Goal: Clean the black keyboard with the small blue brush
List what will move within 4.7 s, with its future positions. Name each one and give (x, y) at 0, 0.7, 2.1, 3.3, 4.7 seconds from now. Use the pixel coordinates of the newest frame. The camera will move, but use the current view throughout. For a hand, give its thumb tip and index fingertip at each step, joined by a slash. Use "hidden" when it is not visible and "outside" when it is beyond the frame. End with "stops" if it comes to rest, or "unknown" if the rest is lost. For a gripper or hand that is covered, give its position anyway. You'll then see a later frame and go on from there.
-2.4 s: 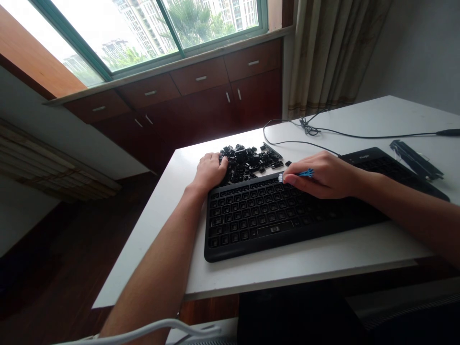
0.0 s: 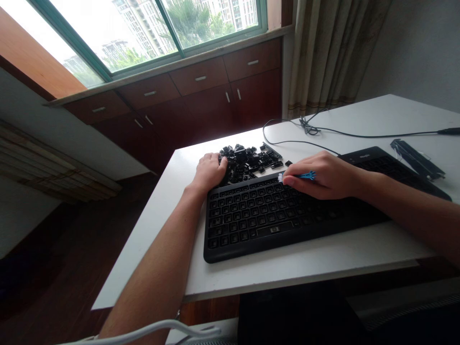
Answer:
small blue brush: (297, 175) (298, 178) (302, 180) stops
right hand: (289, 185)/(286, 184) (289, 187)/(286, 185) (288, 189)/(290, 189) (288, 188)/(292, 189) (288, 189)/(296, 190)

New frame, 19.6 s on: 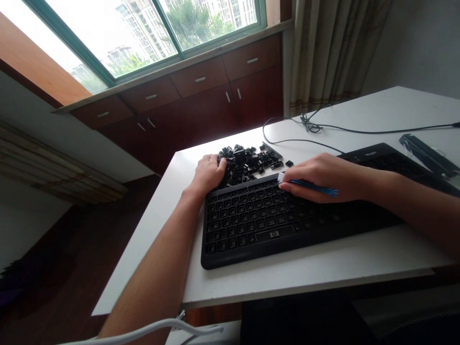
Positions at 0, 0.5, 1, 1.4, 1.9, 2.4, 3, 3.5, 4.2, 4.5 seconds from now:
small blue brush: (308, 185) (308, 184) (308, 185) (308, 185) (307, 185) (308, 185) (307, 185) (307, 185) (314, 173) (309, 175)
right hand: (288, 190)/(289, 191) (288, 190)/(290, 191) (288, 190)/(289, 191) (288, 190)/(294, 191) (289, 190)/(294, 191) (288, 190)/(295, 191) (288, 191)/(294, 191) (288, 191)/(294, 192) (288, 169)/(300, 189) (288, 177)/(305, 184)

